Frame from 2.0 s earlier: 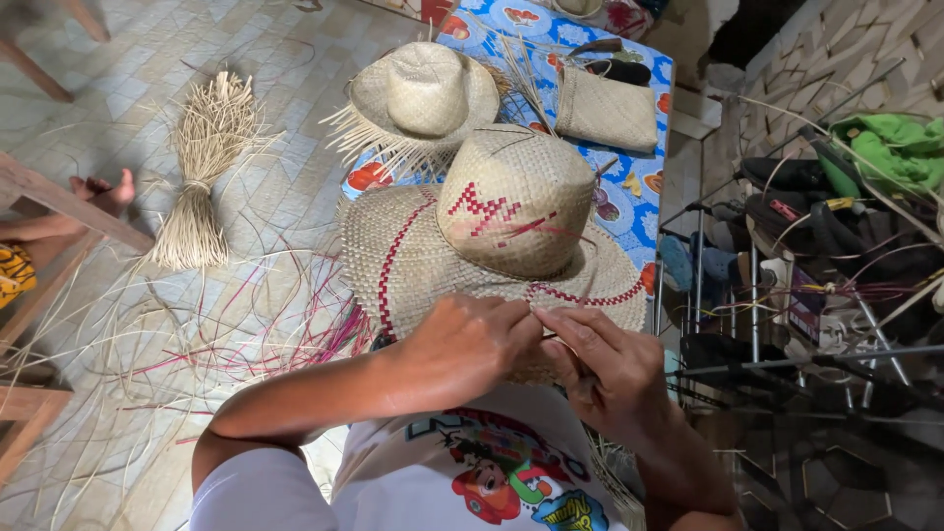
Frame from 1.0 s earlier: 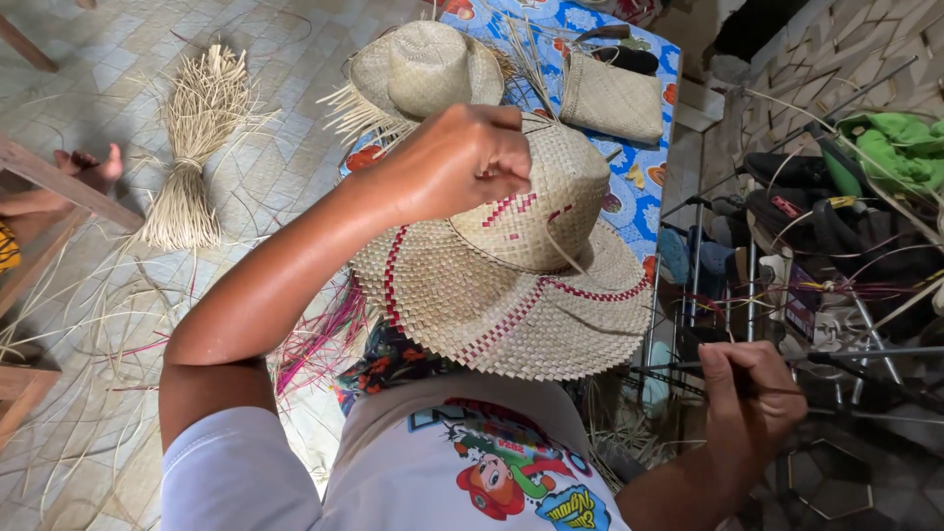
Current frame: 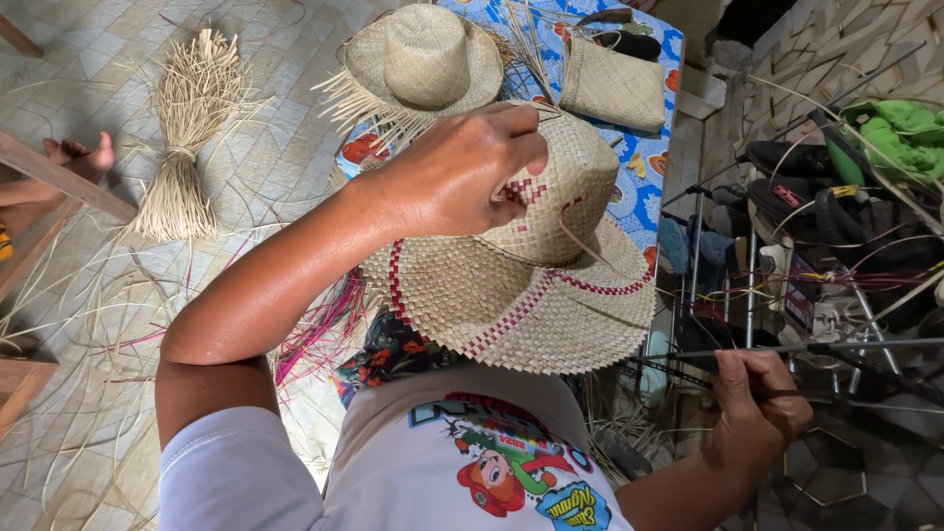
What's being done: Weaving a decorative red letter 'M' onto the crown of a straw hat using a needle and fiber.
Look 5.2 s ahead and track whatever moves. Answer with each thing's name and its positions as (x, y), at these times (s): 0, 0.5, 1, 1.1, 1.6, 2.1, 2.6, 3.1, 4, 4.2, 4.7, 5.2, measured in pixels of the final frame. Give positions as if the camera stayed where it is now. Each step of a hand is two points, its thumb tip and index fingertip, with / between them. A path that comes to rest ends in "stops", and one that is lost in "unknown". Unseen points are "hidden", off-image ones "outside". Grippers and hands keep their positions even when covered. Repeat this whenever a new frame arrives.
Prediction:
straw hat with red pattern: (513, 243) (511, 244) (515, 245) (520, 245) (518, 243) (550, 245) (513, 241) (511, 242) (511, 244) (511, 244) (520, 241) (519, 240)
red fiber strip: (572, 236) (569, 237) (553, 271) (552, 214) (547, 210) (541, 209) (509, 301) (528, 326) (740, 178) (733, 178) (720, 180) (729, 180)
thin metal needle: hidden hidden hidden hidden hidden hidden (489, 282) hidden hidden hidden (605, 211) (609, 209)
small dark knife: hidden hidden hidden hidden (608, 248) hidden hidden hidden (637, 231) (649, 214) (701, 227) (699, 249)
left hand: (517, 214)/(520, 174) (505, 209)/(515, 177) (571, 225)/(524, 209) (545, 227)/(515, 225) (526, 221)/(527, 223) (427, 130)/(457, 157) (546, 233)/(516, 232) (519, 236)/(532, 227) (577, 208)/(577, 217) (578, 216)/(526, 226) (519, 242)/(512, 225) (505, 227)/(539, 222)
right hand: (728, 351)/(724, 358) (728, 348)/(722, 355) (695, 259)/(677, 278) (663, 258)/(652, 285) (574, 265)/(576, 276) (749, 227)/(686, 169) (588, 257)/(576, 213) (568, 286)/(575, 212) (597, 204)/(600, 158) (591, 204)/(590, 219) (633, 206)/(668, 233) (645, 205)/(670, 241)

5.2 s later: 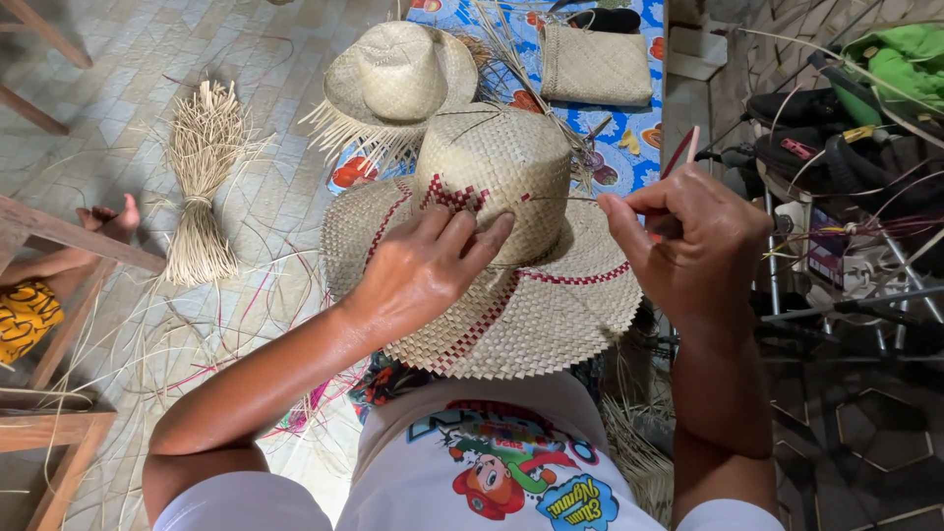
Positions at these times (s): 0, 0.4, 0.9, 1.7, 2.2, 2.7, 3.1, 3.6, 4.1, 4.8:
red fiber strip: (681, 150) (672, 151) (608, 164) (611, 162) (585, 163) (532, 198) (498, 226) (497, 223) (407, 265) (530, 134)
thin metal needle: (568, 198) (566, 197) (560, 180) (558, 198) (511, 213) (472, 235) (442, 251) hidden hidden hidden
small dark knife: (664, 224) (652, 231) (672, 139) (659, 191) (605, 166) (569, 184) (562, 183) (573, 172) (576, 166) (582, 168)
left hand: (472, 230)/(503, 220) (472, 235)/(508, 218) (476, 231)/(510, 217) (495, 226)/(489, 225) (508, 230)/(481, 221) (475, 241)/(467, 245) (407, 262)/(434, 245) (454, 247)/(466, 245) (289, 323)/(295, 325) (508, 219)/(493, 216)
right hand: (604, 188)/(633, 221) (603, 193)/(630, 226) (599, 151)/(613, 167) (592, 186)/(609, 206) (554, 191)/(576, 188) (544, 187)/(555, 191) (536, 199)/(560, 183) (544, 187)/(555, 191) (552, 190)/(563, 191) (546, 190)/(548, 192)

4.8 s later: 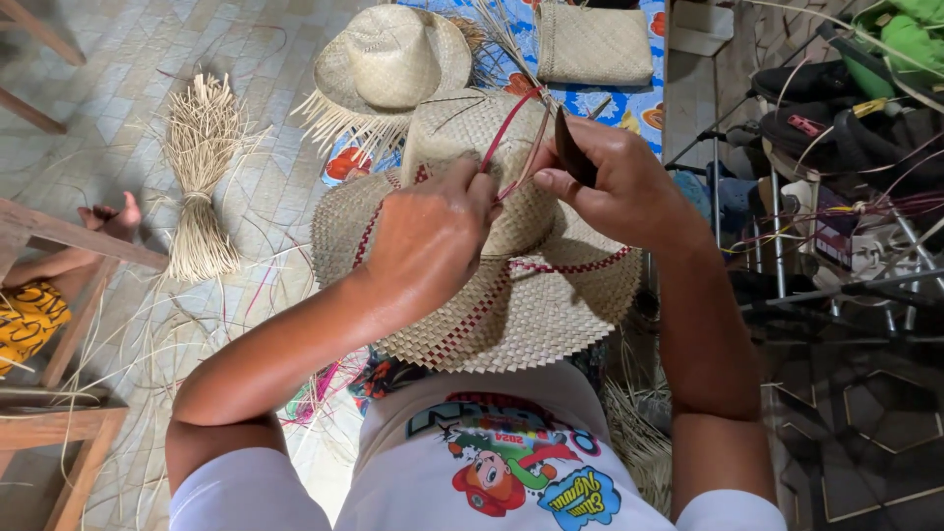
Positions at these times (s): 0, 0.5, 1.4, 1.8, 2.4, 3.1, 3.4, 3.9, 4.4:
red fiber strip: (516, 118) (449, 171) (423, 177) (423, 190) (468, 128) (496, 154) (497, 95) (627, 139) (650, 139)
small dark knife: (572, 152) (569, 148) (595, 164) (550, 214) (528, 209) (668, 304) (587, 256) (636, 217) (639, 220)
left hand: (497, 207)/(481, 204) (421, 237)/(426, 238) (420, 246)/(414, 251) (432, 260)/(427, 252) (468, 216)/(452, 219) (499, 240)/(493, 256) (466, 214)/(480, 207) (483, 226)/(476, 224) (464, 225)/(492, 212)
right hand: (535, 176)/(538, 178) (535, 165)/(535, 172) (608, 174)/(587, 194) (565, 229)/(546, 195) (562, 246)/(536, 203) (554, 246)/(534, 203) (550, 261)/(555, 247) (580, 196)/(592, 208) (590, 194)/(605, 214)

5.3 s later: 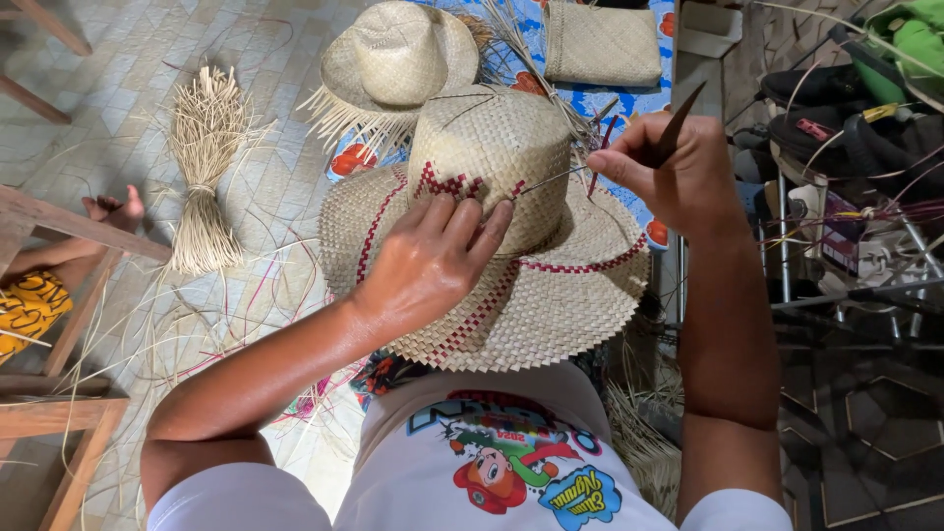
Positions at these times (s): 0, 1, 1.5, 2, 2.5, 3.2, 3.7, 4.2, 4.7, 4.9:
red fiber strip: (603, 150) (533, 187) (496, 214) (492, 217) (486, 218) (555, 154) (505, 171) (500, 206) stops
thin metal needle: (555, 177) (509, 208) (443, 241) hidden hidden hidden hidden hidden hidden hidden
small dark knife: (671, 130) (574, 182) (574, 183) (567, 171) (567, 172) (585, 173) (581, 170) (616, 173) stops
left hand: (479, 222)/(505, 210) (504, 219)/(475, 225) (394, 263)/(417, 271) (456, 240)/(467, 243) (258, 296)/(269, 305) (505, 208)/(497, 210) (459, 238)/(452, 231) (436, 237)/(442, 237) stops
right hand: (588, 155)/(607, 168) (530, 191)/(561, 180) (548, 187)/(557, 186) (543, 182)/(560, 183) (545, 193)/(572, 184) (556, 182)/(565, 185) (548, 183)/(555, 186) (574, 194)/(587, 179) (642, 188)/(623, 211) (638, 192)/(617, 208)

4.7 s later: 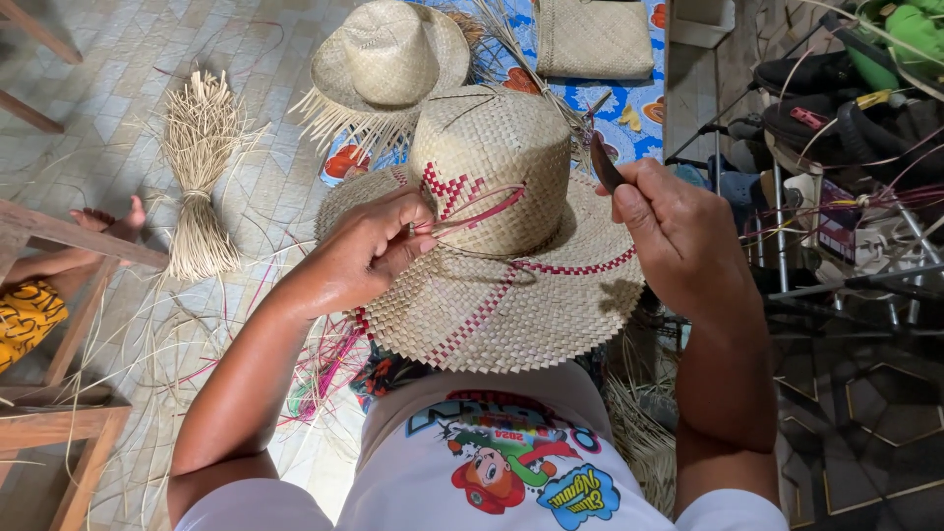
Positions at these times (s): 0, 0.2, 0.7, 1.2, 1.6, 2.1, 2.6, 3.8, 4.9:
red fiber strip: (490, 205) (491, 206) (484, 217) (506, 149) (506, 133) (547, 214) (732, 260) (576, 140) (524, 191)
thin metal needle: hidden hidden hidden hidden hidden hidden hidden (545, 179) (493, 219)
small dark knife: (605, 165) (603, 168) (568, 213) (529, 216) (526, 217) (669, 321) (596, 271) (655, 138) (571, 194)
left hand: (426, 239)/(433, 235) (428, 239)/(433, 238) (407, 203)/(418, 216) (465, 197)/(457, 215) (481, 227)/(468, 225) (501, 239)/(509, 240) (539, 241)/(510, 252) (469, 226)/(494, 217) (493, 230)/(461, 233)
right hand: (629, 180)/(610, 204) (625, 185)/(604, 201) (583, 218)/(563, 205) (563, 256)/(538, 212) (561, 257)/(535, 214) (557, 256)/(534, 205) (535, 242)/(535, 200) (580, 151)/(600, 164) (519, 196)/(541, 197)

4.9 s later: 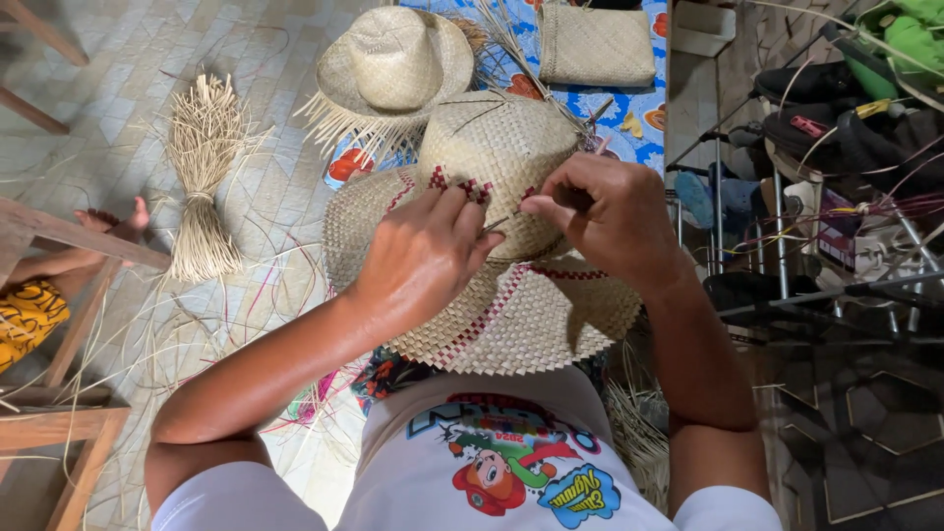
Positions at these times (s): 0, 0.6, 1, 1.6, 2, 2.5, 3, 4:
red fiber strip: (531, 193) (492, 222) (480, 227) (450, 247) (417, 263) (304, 163) (502, 126) (471, 169)
thin metal needle: (500, 221) (450, 238) hidden hidden hidden hidden hidden hidden
small dark knife: (578, 198) (576, 190) (572, 192) (577, 171) (569, 169) (541, 179) (576, 167) (607, 151)
left hand: (500, 232)/(468, 234) (408, 259)/(414, 269) (441, 249)/(457, 238) (382, 290)/(391, 293) (328, 319)/(319, 328) (266, 210)/(255, 214) (490, 234)/(475, 226) (439, 234)/(452, 237)
right hand: (526, 199)/(548, 200) (552, 191)/(555, 186) (537, 200)/(551, 185) (551, 191)/(554, 193) (545, 194)/(548, 192) (508, 212)/(552, 186) (539, 190)/(538, 187) (616, 165)/(589, 193)

